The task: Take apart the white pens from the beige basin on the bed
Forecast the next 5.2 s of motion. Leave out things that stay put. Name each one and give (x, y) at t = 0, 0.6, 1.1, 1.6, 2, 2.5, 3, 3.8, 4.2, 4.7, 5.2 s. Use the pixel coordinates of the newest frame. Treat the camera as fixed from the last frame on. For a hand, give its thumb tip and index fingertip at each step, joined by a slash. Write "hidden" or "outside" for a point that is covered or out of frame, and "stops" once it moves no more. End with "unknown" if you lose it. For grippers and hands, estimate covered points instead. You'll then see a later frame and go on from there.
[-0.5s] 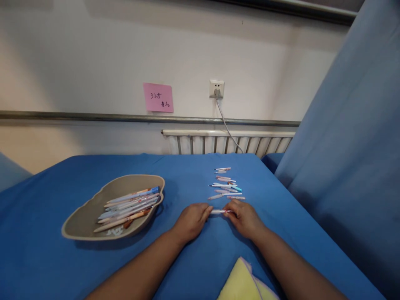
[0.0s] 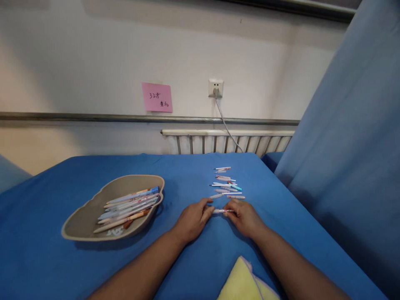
white pen with translucent grip: (216, 211) (209, 205) (209, 207) (207, 204) (211, 208) (219, 207) stops
thin white ink refill: hidden (222, 203) (223, 209) (230, 201) stops
pink patterned pen rear barrel: (228, 211) (232, 204) hidden hidden hidden (240, 205) (234, 204) hidden hidden hidden hidden
cream white pen: (114, 224) (114, 224) (114, 224) (114, 224) (114, 224) (114, 224) (114, 224) (167, 214) (194, 209) (208, 216) (213, 221)
pen rear barrel with brown end: (140, 214) (140, 214) (140, 214) (140, 214) (140, 214) (140, 214) (140, 214) (184, 205) (206, 200) (224, 214) (225, 216)
left hand: (215, 211)/(215, 206) (207, 204)/(209, 207) (212, 210)/(214, 207) (207, 205)/(208, 203) (211, 209)/(212, 205) (217, 208)/(217, 209) (197, 200)/(198, 194) unknown
right hand: (225, 213)/(224, 213) (232, 206)/(231, 206) (225, 213)/(221, 209) (239, 202)/(233, 200) (241, 203)/(234, 198) (250, 202)/(249, 202) (243, 201)/(241, 201) (231, 212)/(229, 213) (223, 213)/(221, 213) (225, 210)/(228, 214) (224, 222)/(220, 224)

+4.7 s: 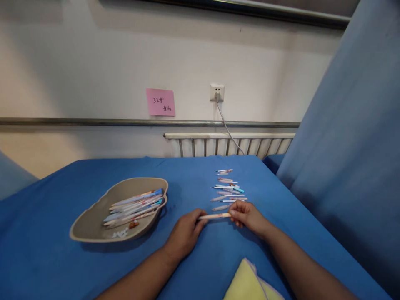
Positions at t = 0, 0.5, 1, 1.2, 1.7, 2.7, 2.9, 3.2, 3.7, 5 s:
cream white pen: (212, 217) (217, 222) (214, 221) (216, 222) (215, 224) (207, 211) (208, 211) (219, 220) (217, 218) (217, 218)
pen rear barrel with brown end: (227, 215) (228, 217) (229, 220) (229, 220) (230, 221) (242, 209) (244, 207) (245, 207) (233, 205) hidden
left hand: (206, 220)/(208, 220) (213, 223)/(212, 229) (214, 223)/(212, 219) (211, 218)/(211, 228) (215, 227)/(214, 222) (204, 214)/(205, 215) (205, 214)/(206, 215) (218, 222)/(219, 220) (206, 220)/(211, 211) (133, 227)/(134, 225)
right hand: (229, 211)/(231, 215) (227, 223)/(224, 225) (227, 222)/(225, 224) (227, 224)/(226, 225) (229, 223)/(227, 224) (244, 209)/(236, 208) (247, 212)/(240, 207) (249, 208)/(248, 208) (240, 209)/(235, 210) (234, 220)/(229, 221)

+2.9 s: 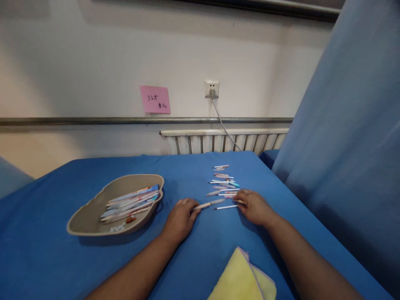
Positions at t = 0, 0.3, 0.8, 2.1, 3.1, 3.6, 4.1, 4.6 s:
cream white pen: (202, 206) (214, 214) (210, 211) stops
pen rear barrel with brown end: (238, 201) (239, 201) (227, 199) hidden (237, 205) stops
white pen with grey grip: hidden hidden hidden (141, 213) (200, 212) (211, 225) stops
left hand: (200, 209)/(201, 209) (212, 215)/(213, 214) (200, 213)/(204, 205) (128, 222)/(130, 221) (190, 220)/(191, 219) (203, 235)/(205, 234) stops
right hand: (240, 205)/(234, 202) (243, 202)/(242, 202) (234, 203)/(229, 204) (228, 214)/(223, 215) (213, 226)/(211, 213) (213, 229)/(213, 229) stops

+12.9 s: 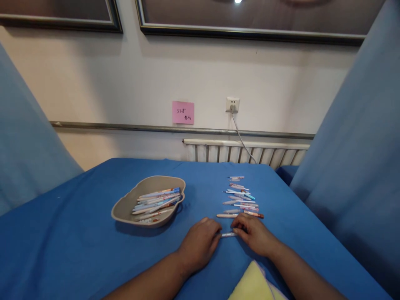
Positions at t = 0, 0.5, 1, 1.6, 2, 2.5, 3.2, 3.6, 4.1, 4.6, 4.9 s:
white pen with grey grip: (227, 235) (223, 233) (223, 233) (223, 233) (223, 233) (227, 238) (225, 229) stops
left hand: (219, 236)/(223, 235) (232, 213)/(229, 213) (199, 179)/(213, 193) (184, 156)/(192, 180) (207, 169)/(208, 188) (216, 238)/(216, 238) (219, 235)/(221, 232) (220, 228)/(218, 242) (219, 224)/(218, 239) (223, 233)/(221, 230) (223, 232)/(221, 226)
right hand: (236, 230)/(234, 230) (255, 190)/(248, 197) (328, 170)/(278, 182) (288, 157)/(270, 178) (284, 158)/(266, 179) (233, 219)/(233, 220) (232, 233)/(230, 236) (232, 230)/(229, 232) stops

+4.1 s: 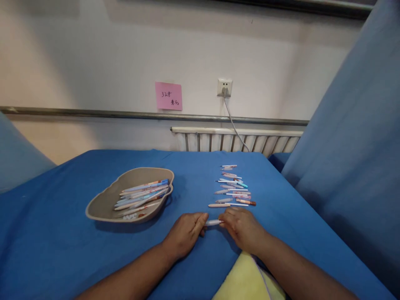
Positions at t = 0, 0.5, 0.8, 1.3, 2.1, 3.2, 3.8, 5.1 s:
white pen with grey grip: (213, 223) (212, 222) (212, 221) (215, 222) (211, 217) (222, 213) (220, 213) (218, 213)
thin white ink refill: hidden hidden hidden hidden (224, 215) (226, 208) stops
white pen rear barrel: hidden hidden hidden hidden (231, 215) hidden hidden (245, 206)
left hand: (208, 217)/(207, 232) (213, 226)/(211, 223) (213, 225)/(211, 219) (210, 222)/(212, 226) (206, 215)/(208, 220) (219, 209)/(225, 203) (219, 208)/(219, 211) (212, 213)/(211, 209)
right hand: (222, 224)/(218, 223) (223, 223)/(218, 223) (224, 223)/(219, 223) (224, 223)/(220, 222) (229, 217)/(226, 217) (230, 211)/(229, 209) (232, 210)/(229, 208) (254, 209)/(251, 208)

